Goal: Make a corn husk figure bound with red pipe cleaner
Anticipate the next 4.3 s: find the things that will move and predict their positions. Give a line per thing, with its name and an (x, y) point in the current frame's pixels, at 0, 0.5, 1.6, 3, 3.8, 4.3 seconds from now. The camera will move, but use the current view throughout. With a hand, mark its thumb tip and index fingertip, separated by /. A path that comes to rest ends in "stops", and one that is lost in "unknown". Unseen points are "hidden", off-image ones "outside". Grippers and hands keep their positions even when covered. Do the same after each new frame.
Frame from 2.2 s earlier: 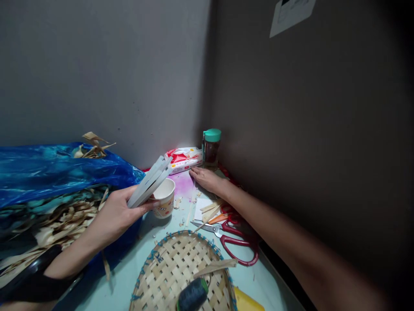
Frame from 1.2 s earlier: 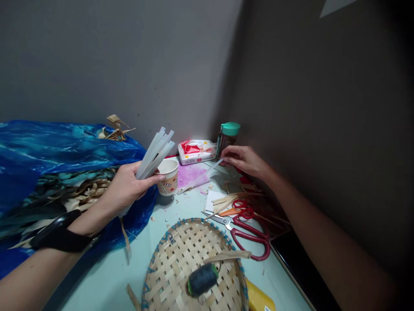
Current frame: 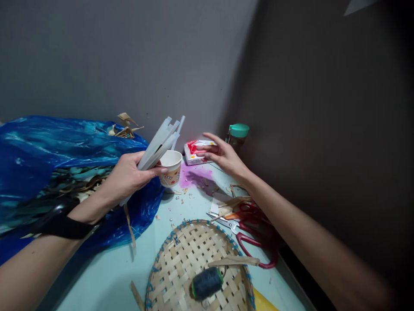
bundle of glue sticks: (157, 147) (156, 148) (153, 153) (161, 162) (145, 154) (159, 155)
paper cup: (170, 169) (167, 171) (164, 176) (169, 191) (162, 182) (167, 183)
single glue stick: (179, 131) hidden (171, 143) (187, 149) (172, 145) (183, 151)
left hand: (168, 169)/(164, 166) (168, 169)/(161, 169) (165, 174)/(158, 173) (170, 187)/(162, 185) (158, 180)/(151, 181) (169, 179)/(162, 178)
right hand: (205, 152)/(203, 133) (191, 195)/(186, 197) (190, 189)/(186, 190) (176, 173)/(170, 177) (181, 218)/(182, 223) (176, 220)/(168, 221)

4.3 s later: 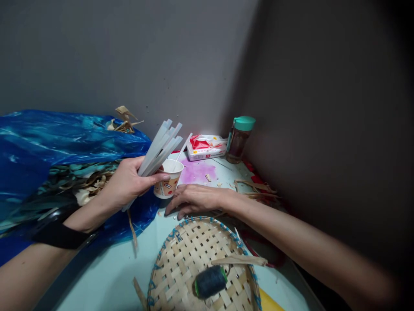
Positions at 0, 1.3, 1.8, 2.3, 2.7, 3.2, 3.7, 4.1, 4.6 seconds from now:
bundle of glue sticks: (159, 150) (186, 159) (199, 158) (200, 153) (171, 114) (180, 121) (178, 125) (190, 127) (204, 137)
paper cup: (168, 179) (197, 177) (204, 174) (208, 173) (202, 169) stops
single glue stick: (184, 146) (208, 142) (215, 139) (220, 138) (219, 142) (228, 144) (219, 142) (218, 143) (218, 138)
left hand: (170, 175)/(162, 174) (197, 181)/(188, 180) (204, 176)/(198, 176) (206, 172)/(204, 169) (197, 119)/(186, 131) (199, 124)/(194, 136) (197, 125)/(192, 135) (209, 136)/(201, 140) (215, 153)/(208, 152)
right hand: (178, 217)/(170, 218) (218, 189)/(213, 189) (222, 182)/(218, 182) (209, 165)/(204, 169) (208, 173)/(206, 177) (209, 175)/(210, 180) (214, 173)/(204, 170) (215, 174)/(205, 170) (201, 177)/(206, 160)

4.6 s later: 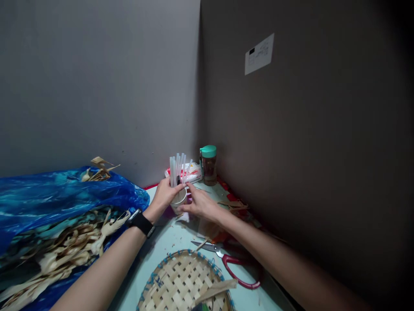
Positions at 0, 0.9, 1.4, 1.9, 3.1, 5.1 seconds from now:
bundle of glue sticks: (176, 170) (170, 164) (141, 153) (106, 141) (167, 156) (173, 159)
paper cup: (180, 200) (172, 194) (148, 186) (125, 186) (173, 190) (183, 187)
bottle with teal lid: (209, 165) (208, 163) (201, 154) (154, 172) (155, 166) (155, 166)
small bunch of glue sticks: hidden hidden hidden (198, 164) hidden (203, 117)
left hand: (187, 184)/(182, 182) (177, 182)/(174, 177) (152, 172)/(151, 168) (128, 170)/(124, 167) (178, 176)/(175, 169) (186, 176)/(181, 168)
right hand: (178, 209)/(181, 191) (202, 170)/(211, 156) (196, 160)/(202, 150) (147, 177)/(158, 167) unknown

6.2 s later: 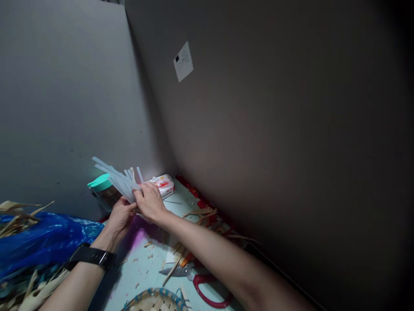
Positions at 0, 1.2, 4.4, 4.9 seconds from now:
bundle of glue sticks: (123, 185) (122, 190) hidden (156, 172)
paper cup: (142, 213) (150, 211) hidden (172, 188)
right hand: (135, 190)/(135, 195) (187, 200)/(185, 199) (227, 252)/(224, 247) (229, 245)/(227, 242)

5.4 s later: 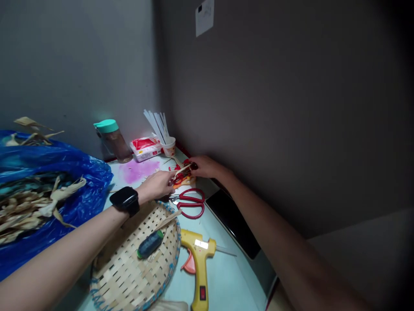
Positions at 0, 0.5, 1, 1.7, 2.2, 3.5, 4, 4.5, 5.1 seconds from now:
small red scissors and orange tool: (179, 180) (172, 171) (155, 158) (148, 157) (146, 159) hidden hidden (138, 167) (138, 167)
thin corn husk strips: (184, 170) (180, 169) (180, 169) (159, 168) (160, 168) hidden hidden hidden (141, 178)
woven bamboo tray: (137, 255) (137, 255) (137, 255) (137, 255) (137, 255) hidden (166, 164) (171, 172) (172, 174)
left hand: (174, 189)/(176, 182) (166, 179)/(164, 181) (155, 160)/(145, 160) (145, 161)/(142, 158) (142, 164)/(136, 157) unknown
right hand: (192, 174)/(188, 168) (179, 155)/(181, 151) (186, 157)/(184, 156) (175, 157)/(171, 155) (180, 154)/(176, 151) (178, 200)/(178, 193) (186, 185)/(185, 185) (185, 179)/(189, 184) (177, 175)/(173, 167)

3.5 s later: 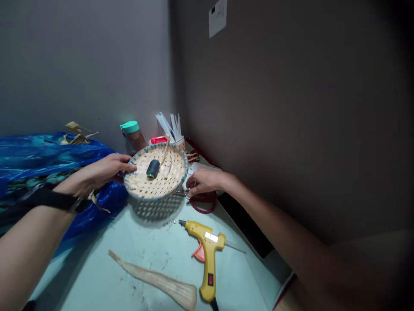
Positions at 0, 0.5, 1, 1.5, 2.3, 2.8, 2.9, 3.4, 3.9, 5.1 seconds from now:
woven bamboo tray: hidden (180, 161) (185, 167) stops
long corn husk: (158, 281) (158, 281) (158, 281) (158, 281) (152, 276) (141, 244) (144, 239) (162, 215) (136, 144) (92, 98)
blue plastic bag of corn husks: (55, 177) (55, 177) (55, 177) (55, 177) (55, 177) (55, 177) (55, 177) (55, 177) outside outside
right hand: (191, 194)/(190, 188) (198, 181)/(197, 180) (198, 175)/(201, 180) (190, 171)/(186, 163) (132, 258)/(133, 251) (135, 207)/(140, 208) (137, 204)/(143, 205) (153, 194)/(158, 192) (128, 158)/(136, 160) (105, 115)/(105, 119)

